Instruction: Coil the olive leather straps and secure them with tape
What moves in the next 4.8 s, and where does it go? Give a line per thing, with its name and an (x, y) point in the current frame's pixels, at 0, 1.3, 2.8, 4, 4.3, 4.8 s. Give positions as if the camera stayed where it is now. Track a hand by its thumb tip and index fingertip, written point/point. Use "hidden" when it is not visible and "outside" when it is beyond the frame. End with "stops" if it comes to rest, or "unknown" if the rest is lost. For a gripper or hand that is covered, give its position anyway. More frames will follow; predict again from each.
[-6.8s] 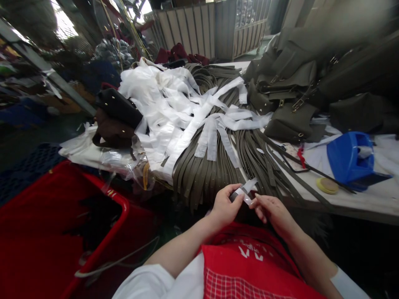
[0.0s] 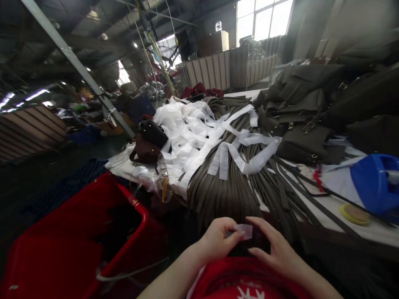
long olive leather strap: hidden hidden (240, 172) (281, 163) (275, 172) (276, 175)
translucent white strap sleeve: (244, 232) (201, 228) (232, 232) (214, 242) (229, 236) (228, 234)
left hand: (243, 233)/(241, 242) (197, 208)/(197, 212) (220, 229)/(226, 224) (230, 231)/(226, 232) (235, 234)/(231, 239) (233, 233)/(229, 239)

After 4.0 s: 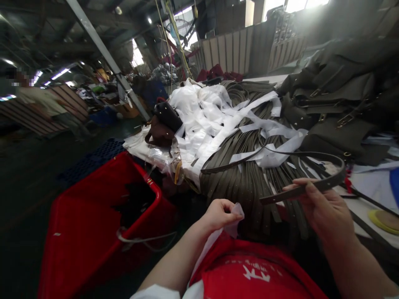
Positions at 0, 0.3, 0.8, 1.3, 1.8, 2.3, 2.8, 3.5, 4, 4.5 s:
long olive leather strap: (315, 155) (306, 164) (306, 168) (268, 168) (264, 150) (262, 156) (288, 171) (263, 175) (262, 174) (258, 174)
translucent white strap sleeve: (226, 226) (241, 222) (241, 221) (244, 225) (240, 224) (248, 212) (248, 211) (248, 210) (247, 211) hidden
left hand: (244, 218)/(238, 218) (248, 222)/(243, 225) (246, 220)/(241, 225) (253, 212)/(251, 222) (244, 203)/(249, 213) (246, 206)/(248, 217) unknown
right hand: (303, 183)/(293, 182) (284, 190)/(275, 188) (278, 193)/(271, 191) (252, 206)/(245, 204) (253, 195)/(242, 194) (260, 189)/(248, 186) (274, 178)/(260, 170) (256, 190)/(243, 186) (255, 181)/(241, 182) (250, 185)/(237, 186)

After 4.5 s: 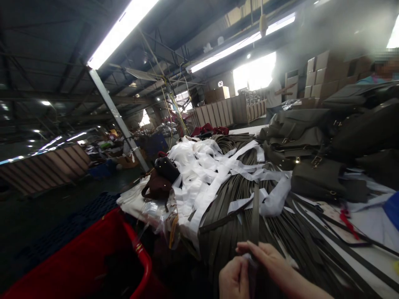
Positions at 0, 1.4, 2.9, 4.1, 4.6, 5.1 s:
long olive leather strap: (256, 228) (260, 212) (268, 211) (250, 248) (250, 261) outside
translucent white strap sleeve: hidden (256, 256) (262, 222) (249, 260) (250, 268) outside
right hand: (249, 243)/(238, 247) (249, 169)/(236, 175) (262, 91)/(263, 112) unknown

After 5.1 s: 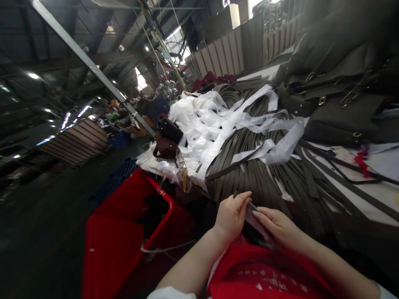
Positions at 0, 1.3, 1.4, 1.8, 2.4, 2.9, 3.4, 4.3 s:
long olive leather strap: (256, 221) (259, 220) (259, 219) (257, 235) (253, 206) (249, 205) (248, 196) (224, 185)
translucent white strap sleeve: (256, 223) (259, 221) (259, 221) (257, 236) (253, 206) (249, 205) (248, 196) (224, 185)
left hand: (247, 201)/(253, 194) (247, 201)/(253, 201) (246, 200)/(253, 201) (266, 227)/(256, 235) (242, 186)/(249, 184) (245, 189)/(247, 209) (240, 194)/(240, 201) (218, 174)/(218, 170)
right hand: (252, 212)/(257, 227) (258, 208)/(258, 223) (259, 207)/(258, 221) (257, 223)/(263, 230) (263, 235)/(259, 254) (255, 209)/(244, 191) (264, 212)/(260, 226) (261, 241)/(247, 245)

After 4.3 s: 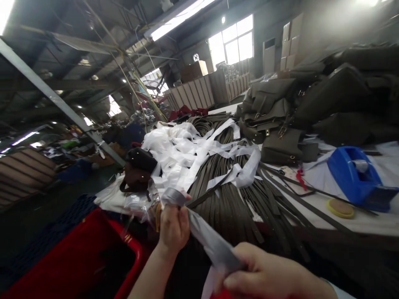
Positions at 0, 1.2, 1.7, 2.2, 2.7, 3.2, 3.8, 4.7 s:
long olive leather strap: (193, 220) (192, 229) (206, 237) (205, 225) (215, 230) (202, 223) (215, 219) (245, 292)
translucent white strap sleeve: (193, 220) (192, 229) (206, 237) (205, 225) (215, 230) (202, 223) (215, 219) (245, 292)
left hand: (186, 209)/(188, 204) (187, 213)/(194, 210) (199, 218)/(206, 247) (188, 207)/(203, 221) (218, 238)/(212, 249) (184, 204)/(201, 217) (221, 244)/(225, 224) (238, 257)/(242, 269)

